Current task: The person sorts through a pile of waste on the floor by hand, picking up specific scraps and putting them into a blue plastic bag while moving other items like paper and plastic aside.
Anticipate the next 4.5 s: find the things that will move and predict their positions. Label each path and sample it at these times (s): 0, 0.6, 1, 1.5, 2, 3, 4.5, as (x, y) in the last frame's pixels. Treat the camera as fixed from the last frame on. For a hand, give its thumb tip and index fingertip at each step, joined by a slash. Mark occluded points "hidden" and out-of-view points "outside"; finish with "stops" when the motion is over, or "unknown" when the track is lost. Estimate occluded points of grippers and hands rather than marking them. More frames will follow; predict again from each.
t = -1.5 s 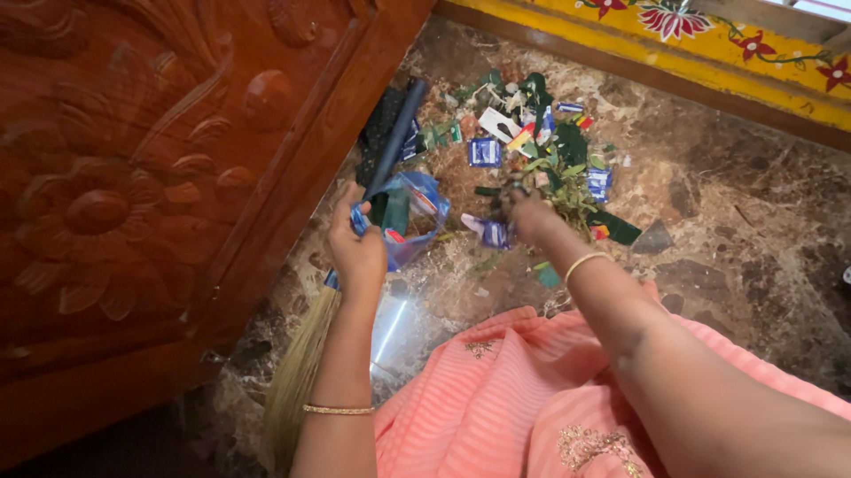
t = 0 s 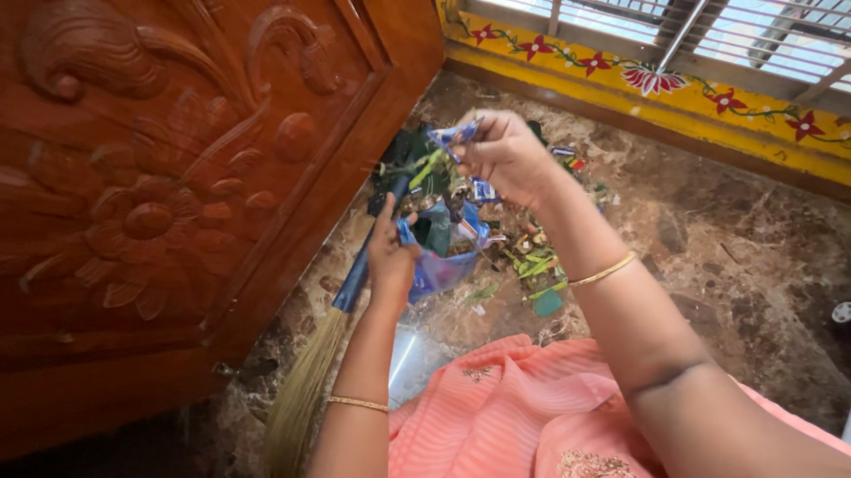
blue plastic bag: (441, 252) (428, 261) (447, 243) (451, 245) (450, 247) (461, 255) (495, 258)
handful of scraps with blue wrapper and green stalk: (445, 143) (434, 238) (446, 249) (450, 254) (449, 256) hidden hidden
bunch of wilted leaves and dark green scraps: (565, 215) (565, 215) (560, 212) (545, 207) (551, 199) (478, 237) hidden
left hand: (417, 251)/(389, 194) (408, 244)/(391, 188) (409, 243)/(391, 183) (412, 252)/(397, 195) (418, 255)/(404, 198) (443, 239)/(421, 173) (462, 280)/(461, 261)
right hand: (459, 155)/(455, 140) (437, 243)/(420, 223) (519, 199)/(553, 167) (518, 251)/(542, 206) (560, 186)/(566, 187) (447, 228)/(444, 228) (471, 268)/(461, 256)

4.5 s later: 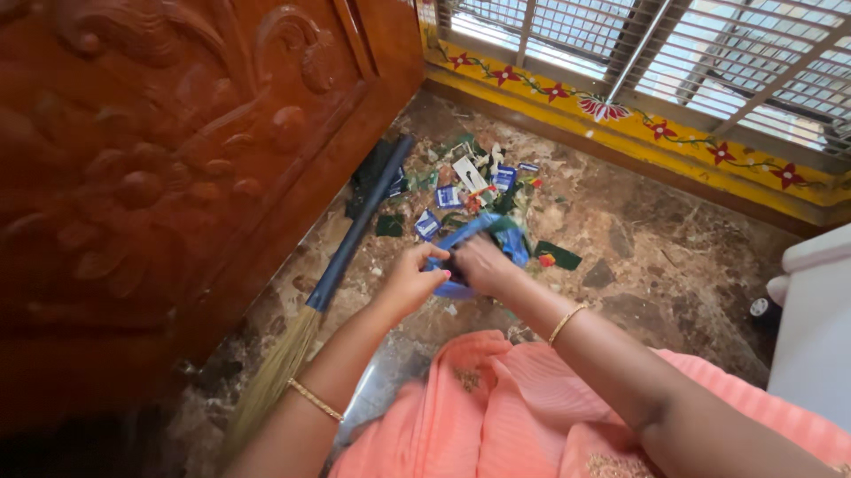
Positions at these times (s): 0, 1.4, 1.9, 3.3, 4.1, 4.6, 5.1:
blue plastic bag: (479, 255) (441, 281) (434, 276) (386, 235) (375, 247) (401, 246) (426, 246)
left hand: (448, 275)/(448, 257) (424, 278)/(416, 256) (421, 282)/(410, 258) (358, 236)/(348, 214) (348, 239)/(337, 218) (370, 248)/(362, 225) (413, 253)/(403, 227)
right hand: (455, 267)/(445, 256) (490, 243)/(482, 239) (428, 284)/(420, 273) (430, 322)/(393, 277) (459, 305)/(439, 288) (474, 284)/(464, 265) (520, 320)/(519, 324)

